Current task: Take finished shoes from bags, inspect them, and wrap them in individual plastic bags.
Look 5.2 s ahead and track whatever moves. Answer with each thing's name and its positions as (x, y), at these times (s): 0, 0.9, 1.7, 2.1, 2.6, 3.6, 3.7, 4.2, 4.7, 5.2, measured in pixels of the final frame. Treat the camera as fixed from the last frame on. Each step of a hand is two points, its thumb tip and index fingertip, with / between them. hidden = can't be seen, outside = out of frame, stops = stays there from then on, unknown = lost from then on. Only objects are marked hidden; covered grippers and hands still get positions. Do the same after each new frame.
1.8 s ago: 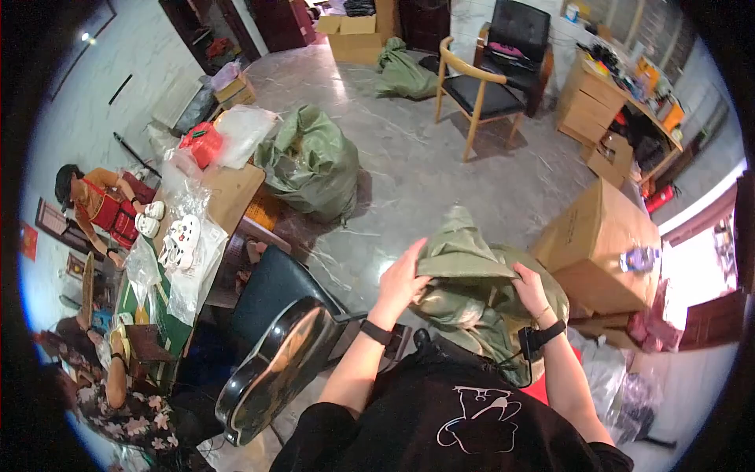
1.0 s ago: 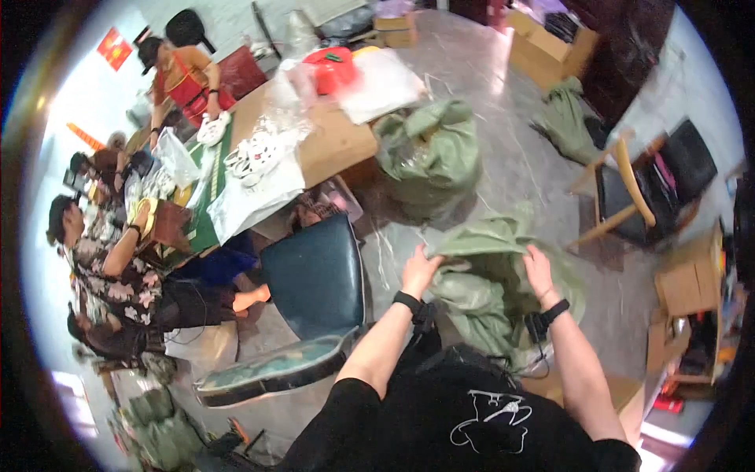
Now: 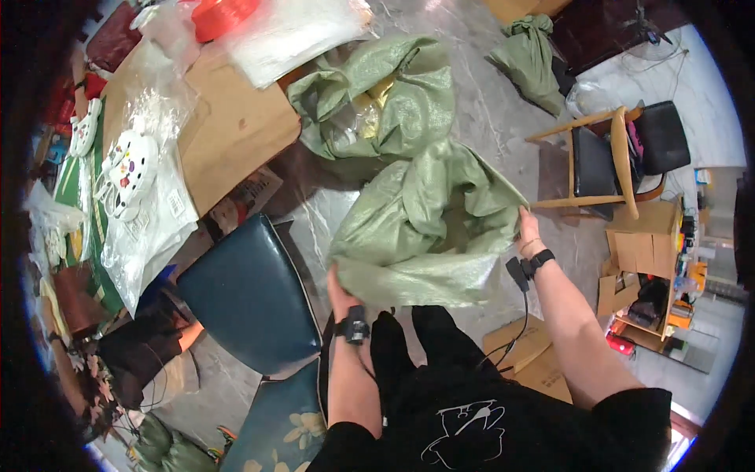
green woven sack: (427, 230) (408, 232) (383, 202) (403, 218) (390, 216) (375, 214) stops
dark blue chair with floral backrest: (260, 348) (260, 348) (260, 348) (260, 348) (260, 348) (263, 369) (266, 366) (270, 381) (283, 375) (282, 377)
left hand: (350, 266)/(355, 256) (380, 249)/(370, 240) (367, 205)/(361, 199) (375, 224)/(376, 215) (362, 234)/(365, 218) (355, 401)/(342, 387) (355, 405)/(342, 390) (345, 386)/(323, 374) (351, 394)/(344, 388) (350, 391)/(344, 388)
right hand: (515, 206)/(506, 210) (417, 252)/(412, 246) (418, 237)/(405, 227) (405, 245)/(400, 240) (388, 208)/(381, 208) (495, 283)/(493, 277) (502, 278)/(501, 276) (469, 211)/(460, 206) (466, 243)/(464, 243) (391, 194)/(389, 190)

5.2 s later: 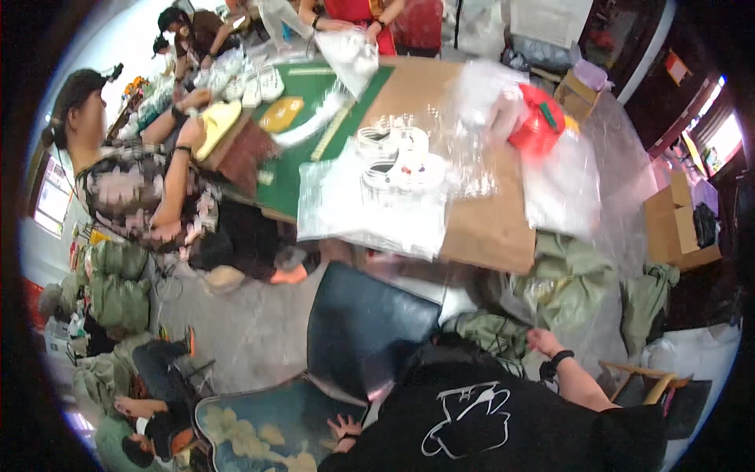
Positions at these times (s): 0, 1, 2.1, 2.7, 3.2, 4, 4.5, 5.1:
dark blue chair with floral backrest: (330, 372) (341, 361) (372, 290) hidden hidden hidden hidden hidden
pair of white clogs with charms: (399, 158) (399, 158) (399, 158) (398, 159) (408, 153) (453, 213) (453, 214) (493, 225)
clear plastic bag with printed label: hidden (352, 194) (352, 194) (352, 194) (352, 194) (352, 194) (357, 193) (362, 169)
left hand: (361, 424)/(356, 418) (375, 391)/(374, 391) (375, 247)/(373, 232) (381, 168)/(380, 151) (392, 147)/(391, 143) (415, 198)/(423, 193) (396, 215)/(400, 189) (381, 159)/(385, 141)
right hand: (527, 341)/(526, 337) (544, 310)/(542, 310) (516, 229)/(511, 222) (431, 200)/(429, 171) (443, 189)/(449, 164) (477, 232)/(490, 223) (449, 216)/(470, 195) (496, 231)/(509, 209)

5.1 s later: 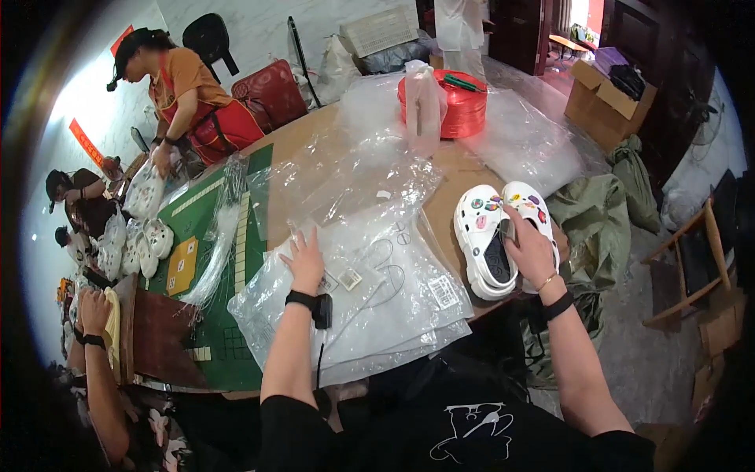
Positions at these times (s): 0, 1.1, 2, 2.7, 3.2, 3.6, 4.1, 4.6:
pair of white clogs with charms: (505, 236) (512, 241) (523, 235) (523, 235) (523, 235) (523, 235) (523, 235) (507, 236)
clear plastic bag with slipper outline: (383, 295) (389, 294) (423, 288) (424, 300) (491, 280) (392, 271) (353, 282) (379, 289)
clear plastic bag with printed label: (307, 277) (294, 265) (294, 265) (294, 265) (294, 265) (294, 265) hidden hidden
left hand: (320, 253)/(312, 229) (413, 307)/(411, 277) (378, 307)/(390, 290) (436, 356)/(439, 318) (387, 338)/(380, 308) (282, 287)/(275, 267) (266, 294)/(255, 275) (434, 314)/(421, 280)
right hand: (511, 240)/(508, 206) (511, 245)/(516, 209) (447, 318)/(441, 309) (460, 292)/(465, 235) (581, 279)/(605, 209) (447, 291)/(440, 262) (479, 286)/(473, 270) (504, 245)/(529, 238)

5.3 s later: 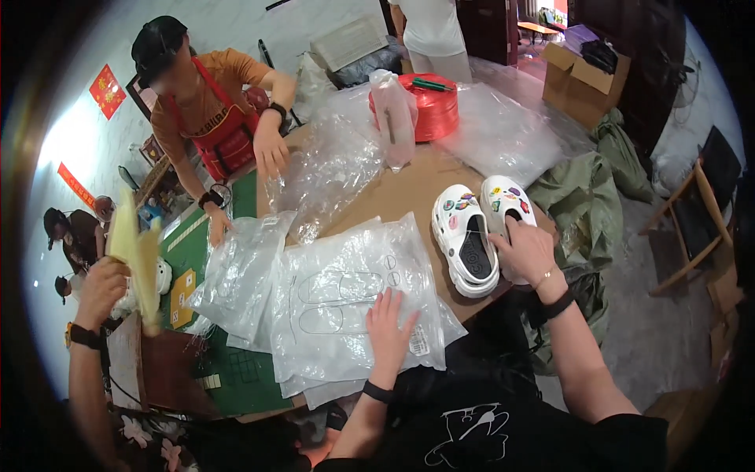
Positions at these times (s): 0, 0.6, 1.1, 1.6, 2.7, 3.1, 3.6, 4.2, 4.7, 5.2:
pair of white clogs with charms: (484, 234) (489, 234) (485, 233) (501, 236) (459, 321) (454, 323) (460, 291) (497, 250) (475, 273) (463, 303)
clear plastic bag with slipper outline: (357, 304) (348, 306) (356, 294) (352, 292) (330, 311) (322, 310) (292, 304) (321, 313) (319, 321) (323, 312)
left hand: (409, 313)/(400, 293) (369, 316)/(370, 297) (373, 317)/(368, 296) (366, 319)/(361, 300) (405, 316)/(404, 285) (412, 322)/(405, 288) (389, 324)/(379, 299) (392, 328)/(385, 308) (380, 321)/(373, 306) (384, 316)/(381, 289)
right hand: (493, 238)/(510, 228) (428, 312)/(419, 302) (500, 243)/(517, 231) (517, 245)/(529, 242) (468, 342)/(473, 329) (456, 338)/(466, 325) (471, 307)/(488, 301) (505, 258)/(519, 255) (488, 281)/(507, 279) (476, 328)/(479, 316)

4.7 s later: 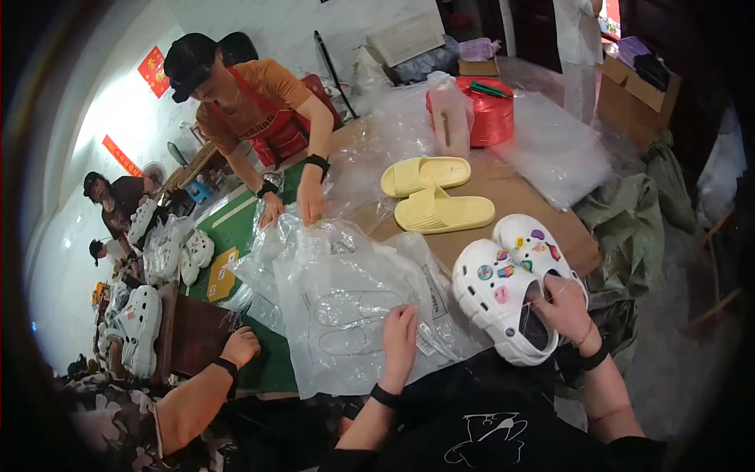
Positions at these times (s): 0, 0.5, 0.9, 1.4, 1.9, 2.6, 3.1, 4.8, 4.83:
pair of white clogs with charms: (519, 287) (503, 315) (498, 331) (469, 308) (468, 294) hidden hidden (425, 272) (427, 271)
clear plastic bag with slipper outline: (360, 313) (367, 305) (372, 310) (399, 281) (410, 229) (423, 191) hidden (440, 301) (439, 300)
left hand: (420, 321)/(416, 305) (425, 317)/(426, 290) (453, 317)/(459, 285) (476, 344)/(497, 318) (443, 338)/(420, 316) (431, 300)/(422, 280) (442, 339)/(435, 327) (427, 402)/(428, 396) (421, 399)/(421, 393)
right hand: (530, 297)/(549, 297) (511, 341)/(516, 329) (500, 352)/(511, 337) (482, 340)/(489, 331) (500, 310)/(497, 298) unknown

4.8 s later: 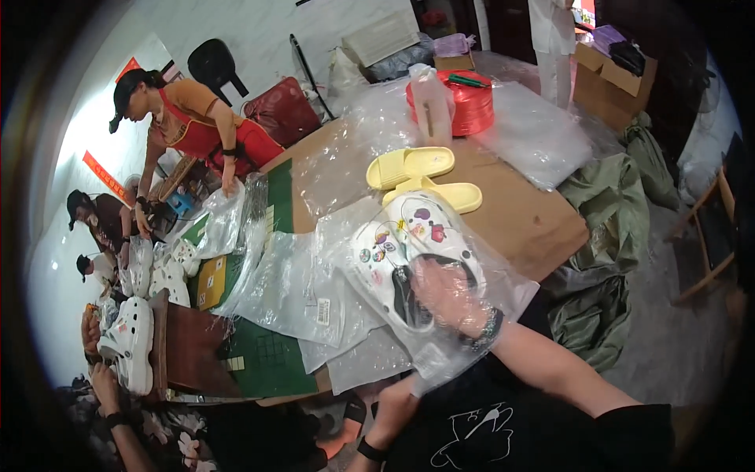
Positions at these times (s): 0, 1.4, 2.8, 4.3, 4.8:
clear plastic bag with slipper outline: (431, 287) (439, 294) (406, 282) (422, 289) (414, 296)
left hand: (423, 388)/(422, 382) (393, 343)/(406, 339) (395, 346)/(395, 325) (406, 332)/(415, 333) (398, 442)/(404, 432)
right hand: (421, 288)/(419, 274) (538, 258)/(530, 264) (482, 301)/(482, 264) (468, 295)/(480, 266) (451, 287)/(460, 273)

